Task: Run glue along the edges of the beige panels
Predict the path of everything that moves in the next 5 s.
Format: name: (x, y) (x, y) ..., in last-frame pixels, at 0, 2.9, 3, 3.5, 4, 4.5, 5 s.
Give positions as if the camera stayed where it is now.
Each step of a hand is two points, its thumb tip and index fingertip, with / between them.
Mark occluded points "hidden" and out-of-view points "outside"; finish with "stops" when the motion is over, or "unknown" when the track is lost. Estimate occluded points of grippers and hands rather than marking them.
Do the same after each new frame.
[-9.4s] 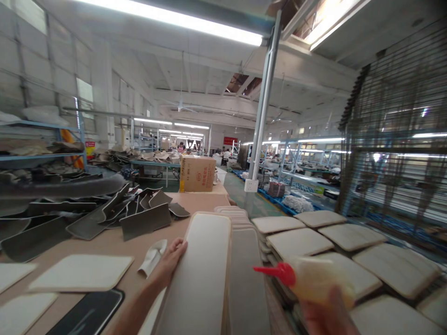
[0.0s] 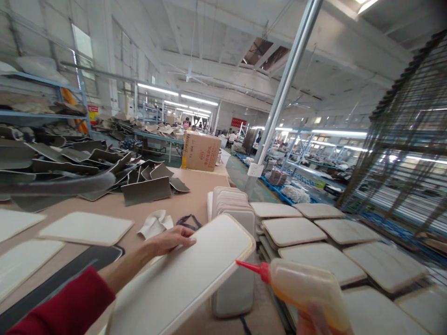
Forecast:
glue squeeze bottle with red nozzle: (302, 288) (280, 273) (280, 272) (266, 282) (280, 263) (272, 267) (290, 252)
long beige rounded panel: (183, 279) (191, 265) (191, 265) (191, 266) (189, 266) (184, 267) (184, 261)
right hand: (305, 296)/(321, 287) (288, 281)/(293, 263) (286, 279)/(293, 261) (274, 288)/(280, 273) (287, 271)/(294, 259) (275, 273)/(284, 258) (300, 260)/(305, 250)

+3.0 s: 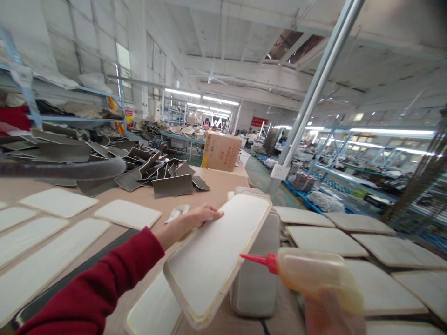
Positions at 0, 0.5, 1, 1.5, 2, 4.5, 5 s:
glue squeeze bottle with red nozzle: (312, 276) (295, 284) (312, 267) (301, 270) (324, 257) (288, 264) (298, 269)
long beige rounded panel: (218, 255) (218, 256) (216, 255) (212, 254) (212, 250) (224, 252) (227, 248)
left hand: (227, 216)/(223, 221) (227, 217)/(223, 221) (226, 217)/(222, 220) (227, 217)/(222, 223) (226, 218)/(221, 222) (227, 228)/(232, 225) (231, 223)/(236, 219)
right hand: (320, 283)/(327, 267) (304, 291)/(311, 278) (322, 276)/(329, 265) (306, 276)/(315, 264) (338, 266)/(343, 258) (299, 272)/(307, 258) unknown

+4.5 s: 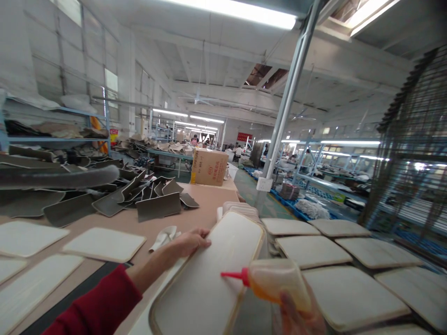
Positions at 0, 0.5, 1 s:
glue squeeze bottle with red nozzle: (275, 282) (284, 286) (295, 290)
long beige rounded panel: (211, 277) (215, 271) (228, 269)
left hand: (214, 249)/(219, 246) (218, 243)/(223, 239) (232, 245)/(239, 241)

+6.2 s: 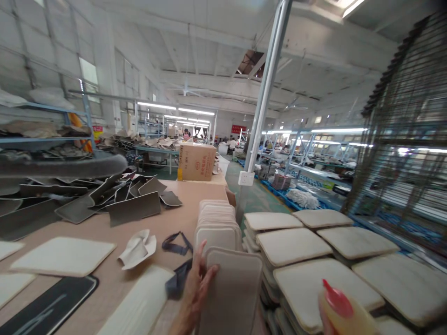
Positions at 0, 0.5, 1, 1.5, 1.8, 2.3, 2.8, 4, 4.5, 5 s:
glue squeeze bottle with red nozzle: hidden (347, 279) (310, 282) (291, 278) (293, 280) (304, 283) (314, 286) (311, 306) (322, 313) (322, 312)
long beige rounded panel: (230, 296) outside outside outside outside outside outside outside outside (177, 334)
left hand: (212, 266)/(208, 250) (244, 298)/(249, 295) outside outside outside outside outside/(215, 319) (198, 294)/(200, 295) (190, 275)/(200, 271) (194, 266)/(200, 260)

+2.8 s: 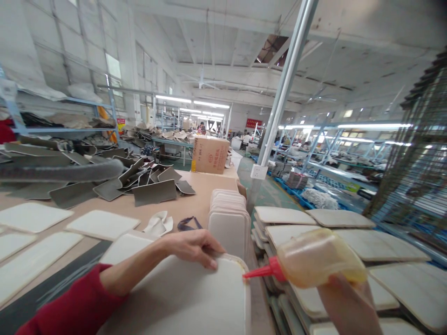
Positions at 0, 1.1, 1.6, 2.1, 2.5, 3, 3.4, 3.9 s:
glue squeeze bottle with red nozzle: (316, 261) (311, 279) (321, 286) (322, 284) (307, 265) (291, 257) (289, 271) (284, 271)
long beige rounded panel: (182, 296) (176, 296) (179, 294) (195, 283) (199, 283) (198, 286) (197, 314) (193, 317)
left hand: (221, 278)/(226, 274) (213, 253)/(214, 256) (206, 241)/(213, 241) (209, 236)/(213, 234) (207, 233)/(201, 234) (200, 231)/(197, 233) (199, 257)/(199, 265) (193, 257)/(197, 265)
right hand: (326, 266)/(324, 239) (324, 290)/(323, 280) (329, 297)/(333, 275) (330, 291)/(335, 273) (311, 272)/(320, 261) (297, 262)/(299, 254) (296, 275)/(297, 267) (293, 274)/(289, 266)

